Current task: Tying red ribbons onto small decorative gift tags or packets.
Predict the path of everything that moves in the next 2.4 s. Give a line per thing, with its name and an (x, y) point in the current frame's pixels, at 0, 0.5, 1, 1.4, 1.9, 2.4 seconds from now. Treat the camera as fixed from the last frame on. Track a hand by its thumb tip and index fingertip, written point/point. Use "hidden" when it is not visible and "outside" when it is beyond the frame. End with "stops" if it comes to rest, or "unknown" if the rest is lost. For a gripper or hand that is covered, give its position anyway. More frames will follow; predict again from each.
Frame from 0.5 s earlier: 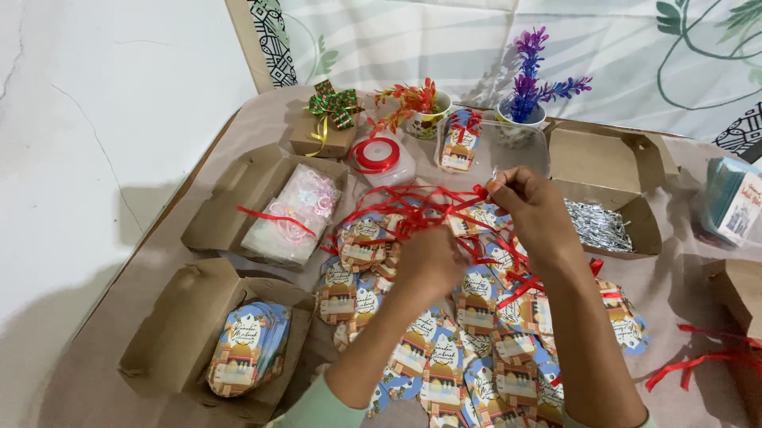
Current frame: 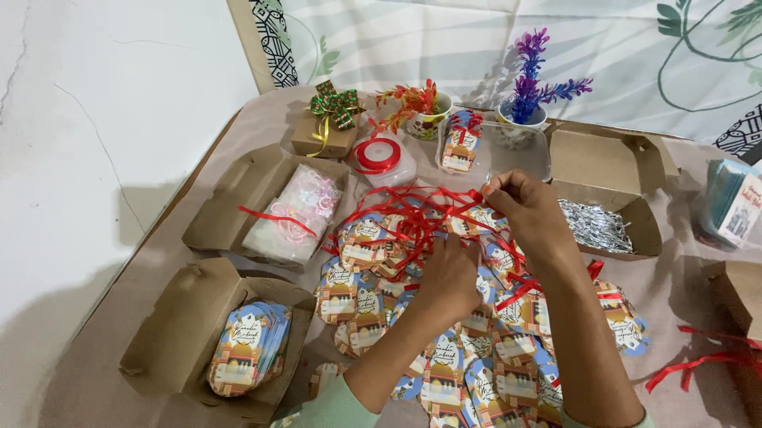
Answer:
blue illustrated gift tag: hidden (434, 221) (440, 193) stops
short red ribbon: (468, 201) (463, 205) (446, 219) (448, 221) stops
left hand: (474, 293)/(471, 257) (427, 209)/(426, 196) (439, 200)/(440, 181) (441, 199)/(440, 180) (439, 199)/(441, 182) (446, 198)/(448, 181)
right hand: (488, 187)/(482, 192) (473, 193)/(469, 198) (448, 208)/(446, 206) (449, 206)/(447, 206) (451, 205)/(446, 202) (452, 202)/(448, 198)

